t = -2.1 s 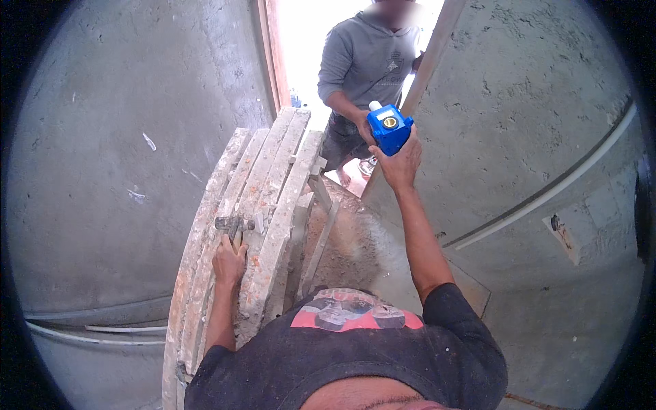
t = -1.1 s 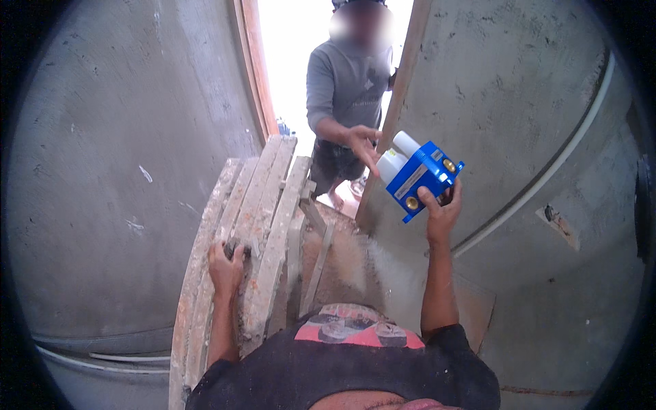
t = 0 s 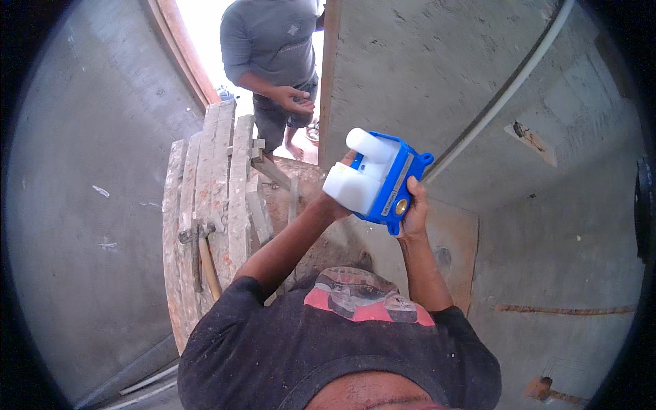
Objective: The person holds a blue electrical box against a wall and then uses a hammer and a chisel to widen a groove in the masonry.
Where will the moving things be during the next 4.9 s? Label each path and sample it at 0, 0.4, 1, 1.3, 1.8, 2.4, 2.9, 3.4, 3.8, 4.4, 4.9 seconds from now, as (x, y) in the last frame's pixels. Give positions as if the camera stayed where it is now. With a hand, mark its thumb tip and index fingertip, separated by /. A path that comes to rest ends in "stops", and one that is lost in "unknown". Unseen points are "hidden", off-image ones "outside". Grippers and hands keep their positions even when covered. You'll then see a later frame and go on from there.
blue plastic box with white cover: (377, 178) (380, 201) (398, 216) (440, 233) (496, 295) (529, 345) (532, 361) (536, 383) stops
left hand: (352, 153)/(378, 159) (355, 171)/(384, 181) (376, 191)/(400, 195) (438, 214)/(438, 210) (497, 291)/(494, 276) (524, 351)/(537, 331) (531, 366)/(542, 351) (537, 389)/(548, 375) (533, 373)/(538, 364) (522, 361)/(523, 353) (518, 359)/(518, 353)
right hand: (416, 175)/(393, 165) (414, 187)/(392, 186) (448, 190)/(460, 180) (489, 243)/(512, 215) (495, 316)/(503, 304) (521, 348)/(524, 354) (525, 362)/(523, 367) (524, 381)/(525, 382) (532, 382)/(531, 386) (533, 379)/(531, 385) (532, 374)/(529, 384)

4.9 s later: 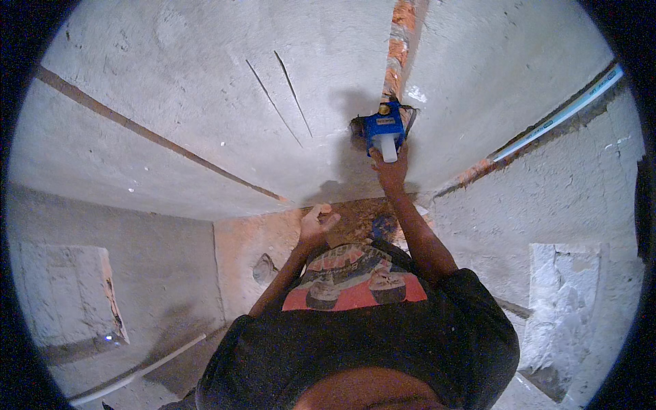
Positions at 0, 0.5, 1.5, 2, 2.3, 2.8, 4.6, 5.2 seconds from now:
left hand: (337, 217)/(330, 210) (337, 222)/(330, 213) (339, 204)/(329, 194) (335, 197)/(325, 187) (344, 194)/(335, 181) (388, 146)/(364, 118) (371, 138)/(365, 118) (370, 138)/(365, 116)

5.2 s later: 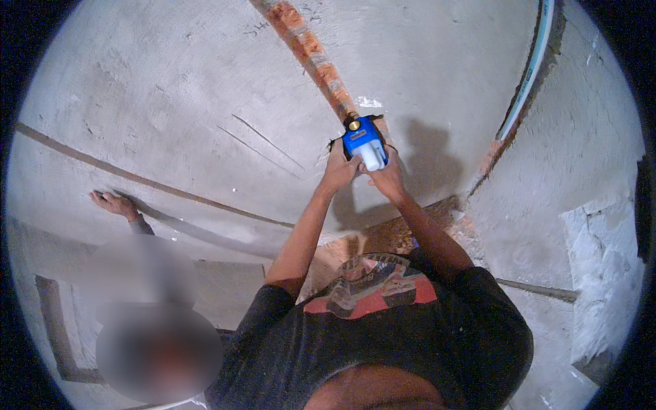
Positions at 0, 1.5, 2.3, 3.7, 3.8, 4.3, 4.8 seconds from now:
right hand: (362, 168)/(382, 147) (363, 168)/(386, 144) (381, 167)/(385, 149) (380, 163)/(386, 147) (379, 161)/(385, 147) (381, 155)/(383, 148) (390, 152)/(390, 143)

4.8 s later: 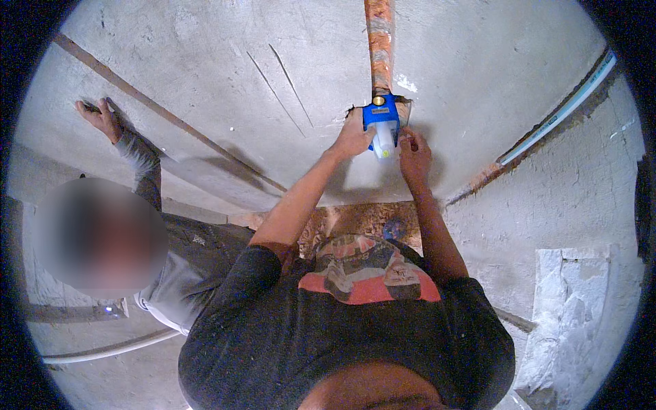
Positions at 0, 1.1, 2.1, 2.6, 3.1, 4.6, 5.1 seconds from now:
blue plastic box with white cover: (381, 124) (377, 174) (358, 212) stops
left hand: (372, 128)/(364, 112) (368, 168)/(367, 160) (347, 206)/(352, 207) (352, 209)/(355, 213) (348, 211)/(354, 209) (341, 241)/(354, 226) (349, 209)/(354, 210)
right hand: (401, 137)/(402, 128) (403, 186)/(395, 173) (372, 213)/(355, 208) (377, 205)/(366, 198) (371, 205)/(358, 196) (371, 206)/(373, 200) (367, 204)/(367, 199)

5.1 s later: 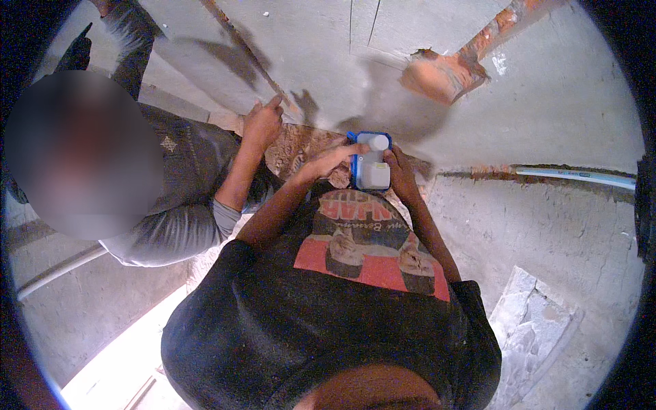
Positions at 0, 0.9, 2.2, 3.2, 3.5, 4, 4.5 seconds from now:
blue plastic box with white cover: (371, 161) (371, 159) (371, 153) (359, 149) stops
left hand: (366, 149)/(367, 151) (363, 152)/(357, 140) (361, 148)/(358, 136) (312, 134)/(335, 147) (340, 138)/(339, 131) (345, 140)/(343, 132) (345, 143)/(346, 135)
right hand: (386, 151)/(385, 145) (388, 149)/(388, 139) (392, 146)/(389, 137) (388, 168)/(381, 151) (386, 168)/(378, 151) (390, 163)/(380, 148) (386, 150)/(377, 140)

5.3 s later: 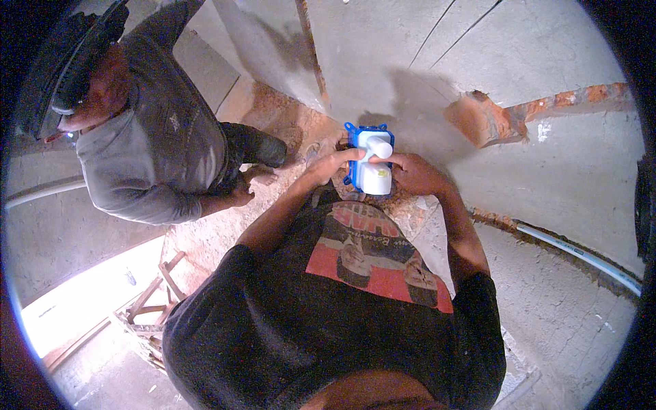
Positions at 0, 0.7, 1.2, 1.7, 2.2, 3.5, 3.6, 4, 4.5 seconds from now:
blue plastic box with white cover: (371, 160) (354, 164) (322, 182) (263, 235) (246, 270) (213, 294) (212, 296) (204, 309) (195, 320)
left hand: (362, 153)/(361, 137) (341, 156)/(345, 148) (308, 175)/(317, 167) (250, 235)/(257, 226) (233, 273)/(238, 259) (207, 303)/(203, 293) (206, 304)/(202, 295) (198, 316)/(196, 308) (191, 327)/(188, 318)
right hand: (391, 171)/(373, 164) (380, 171)/(371, 161) (344, 186)/(336, 178) (284, 244)/(274, 234) (262, 281)/(252, 269) (226, 298)/(210, 288) (225, 306)/(207, 297) (206, 325)/(188, 317) (180, 339)/(168, 329)

